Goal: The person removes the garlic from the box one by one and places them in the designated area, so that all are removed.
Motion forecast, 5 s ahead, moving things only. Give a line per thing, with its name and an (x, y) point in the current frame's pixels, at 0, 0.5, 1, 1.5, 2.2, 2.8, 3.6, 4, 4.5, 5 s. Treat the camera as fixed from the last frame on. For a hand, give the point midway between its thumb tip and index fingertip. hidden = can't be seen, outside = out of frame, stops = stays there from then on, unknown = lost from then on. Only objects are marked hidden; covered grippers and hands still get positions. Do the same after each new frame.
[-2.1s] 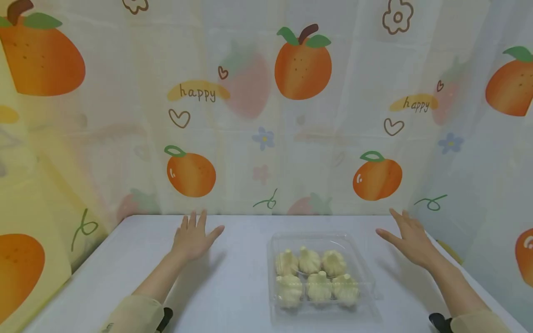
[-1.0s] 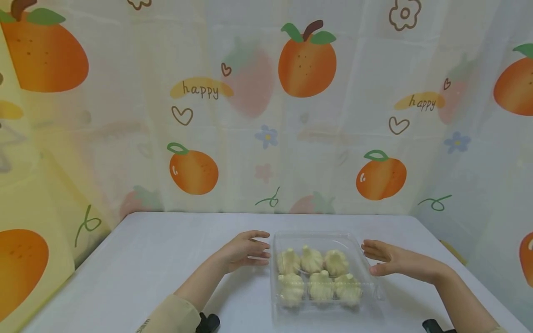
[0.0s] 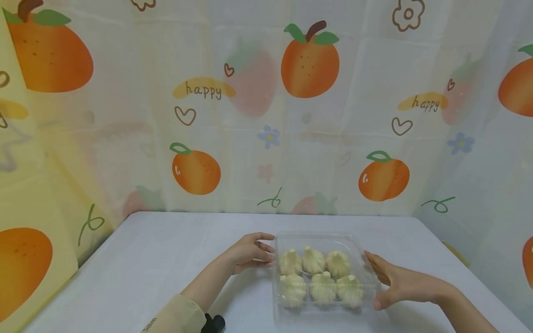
right hand: (361, 270) (360, 272) (357, 274) (358, 276) (358, 275) (358, 274) (358, 280) (359, 280) (358, 282) (359, 285)

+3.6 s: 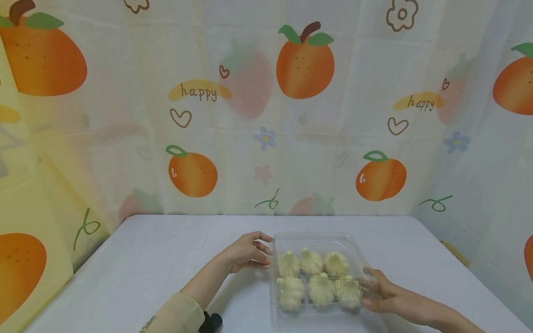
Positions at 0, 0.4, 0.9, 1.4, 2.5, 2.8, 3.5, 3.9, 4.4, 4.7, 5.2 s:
right hand: (357, 281) (357, 281) (356, 283) (357, 286) (358, 286) (357, 284) (359, 290) (362, 292) stops

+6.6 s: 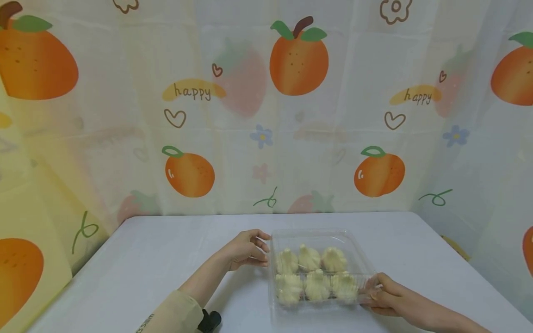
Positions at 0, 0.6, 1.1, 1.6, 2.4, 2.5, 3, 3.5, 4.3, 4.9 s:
clear plastic hinged box lid: (319, 260) (320, 257) (318, 234) (311, 205) (304, 200) (304, 200) (304, 204) stops
right hand: (363, 291) (365, 273) (361, 241) (348, 212) (337, 211) (338, 212) (337, 215) (339, 214) (331, 204) (324, 223)

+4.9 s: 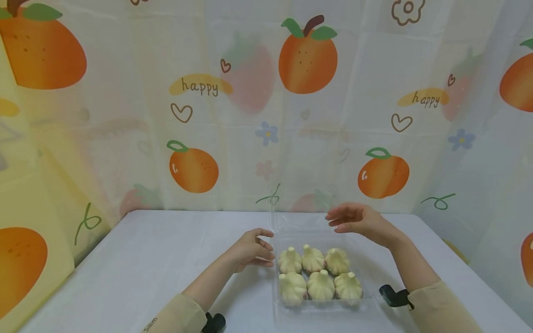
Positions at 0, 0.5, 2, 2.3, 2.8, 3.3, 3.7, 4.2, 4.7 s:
white garlic bulb: (348, 288) (348, 288) (348, 288) (348, 289) (350, 289) (350, 282) (352, 272) (356, 261) (363, 247)
right hand: (328, 222) (341, 258) (344, 281) (343, 283) (339, 281) (340, 272) (344, 262) (350, 248) (359, 236)

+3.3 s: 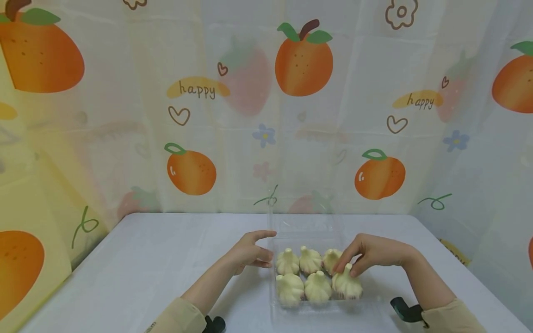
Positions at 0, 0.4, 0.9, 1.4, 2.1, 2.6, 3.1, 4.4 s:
white garlic bulb: (347, 283) (349, 273) (353, 261) (360, 248) (371, 232) (376, 228) (377, 228) (377, 239)
right hand: (337, 272) (341, 263) (347, 249) (356, 236) (368, 223) (371, 218) (371, 217) (372, 228)

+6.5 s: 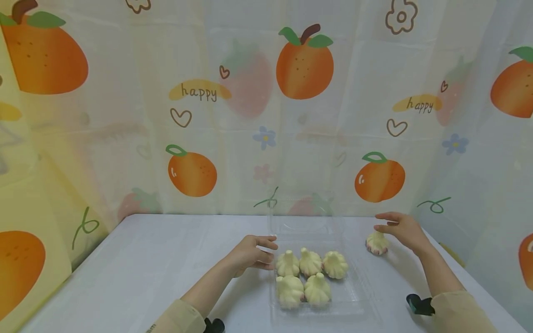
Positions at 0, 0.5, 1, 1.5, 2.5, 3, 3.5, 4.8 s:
right hand: (368, 222) (359, 208) (341, 213) (331, 226) (315, 261) (311, 271) (308, 279) (308, 283)

